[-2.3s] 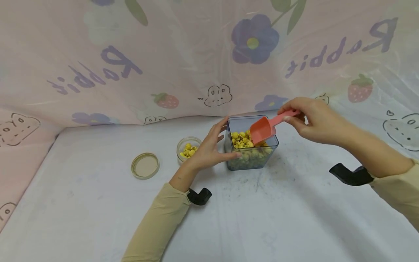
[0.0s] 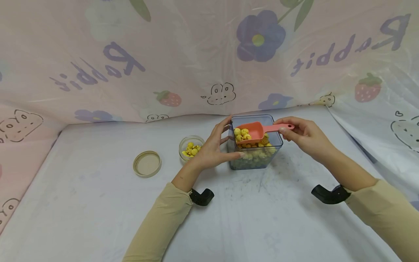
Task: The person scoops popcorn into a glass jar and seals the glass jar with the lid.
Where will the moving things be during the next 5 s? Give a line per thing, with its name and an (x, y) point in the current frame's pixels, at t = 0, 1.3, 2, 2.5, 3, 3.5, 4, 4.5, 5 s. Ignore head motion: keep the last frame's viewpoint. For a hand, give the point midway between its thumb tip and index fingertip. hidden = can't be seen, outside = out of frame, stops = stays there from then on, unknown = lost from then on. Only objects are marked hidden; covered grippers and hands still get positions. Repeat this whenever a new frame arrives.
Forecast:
pink plastic scoop: (259, 131) (262, 128) (261, 124) (256, 122) (243, 118) (230, 118) (220, 123) (215, 127) (215, 130)
left hand: (239, 135) (240, 134) (235, 136) (221, 135) (203, 138) (194, 141) (189, 146) (191, 149) unknown
right hand: (279, 128) (284, 129) (286, 126) (280, 122) (267, 118) (253, 116) (241, 118) (235, 121) (234, 124)

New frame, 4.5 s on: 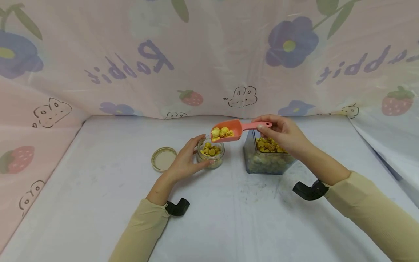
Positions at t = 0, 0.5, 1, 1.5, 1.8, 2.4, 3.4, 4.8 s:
pink plastic scoop: (237, 129) (236, 132) (236, 134) (236, 135) (237, 135) (248, 130) (271, 124) (293, 130)
right hand: (258, 124) (256, 127) (255, 130) (255, 131) (255, 130) (268, 126) (297, 124) (317, 128)

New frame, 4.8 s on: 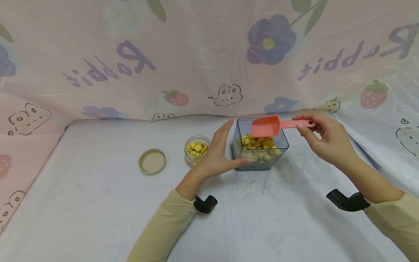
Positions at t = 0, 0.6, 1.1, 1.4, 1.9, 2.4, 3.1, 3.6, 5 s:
pink plastic scoop: (276, 126) (276, 129) (269, 130) (264, 132) (262, 137) (261, 138) (258, 137) (261, 140) (269, 139)
right hand: (299, 124) (295, 124) (287, 126) (279, 128) (275, 133) (276, 135) (272, 134) (276, 136) (290, 138)

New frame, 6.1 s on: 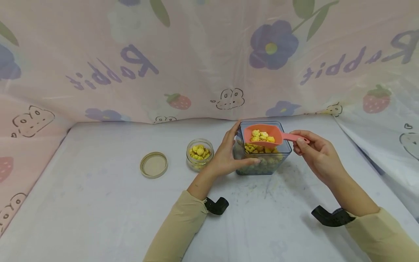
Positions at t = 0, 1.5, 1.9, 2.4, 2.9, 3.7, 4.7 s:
pink plastic scoop: (273, 136) (250, 127) (241, 128) (231, 129) (227, 130) (225, 137) (229, 136)
left hand: (251, 140) (216, 140) (209, 145) (202, 149) stops
right hand: (297, 139) (275, 129) (265, 127) (252, 126) (248, 126) (243, 131) (247, 131)

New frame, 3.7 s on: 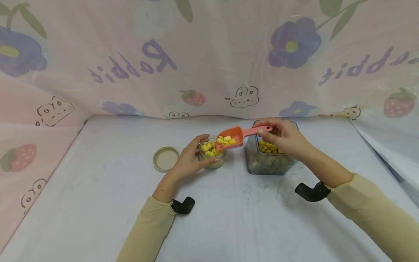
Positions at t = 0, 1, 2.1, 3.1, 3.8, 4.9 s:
pink plastic scoop: (240, 135) (244, 134) (259, 124) (283, 126) (289, 131) (279, 136)
right hand: (258, 130) (262, 130) (281, 123) (308, 128) (314, 133) (299, 136)

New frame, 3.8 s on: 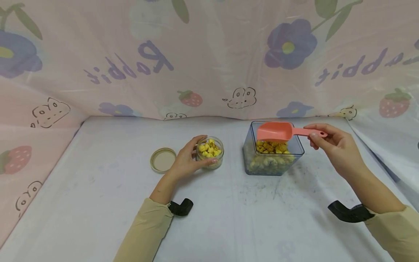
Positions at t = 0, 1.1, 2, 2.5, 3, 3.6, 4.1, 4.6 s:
pink plastic scoop: (286, 132) (276, 136) (274, 140) stops
right hand: (311, 133) (296, 136) (295, 137) (296, 138) (301, 134) (292, 129) (271, 130) (255, 136)

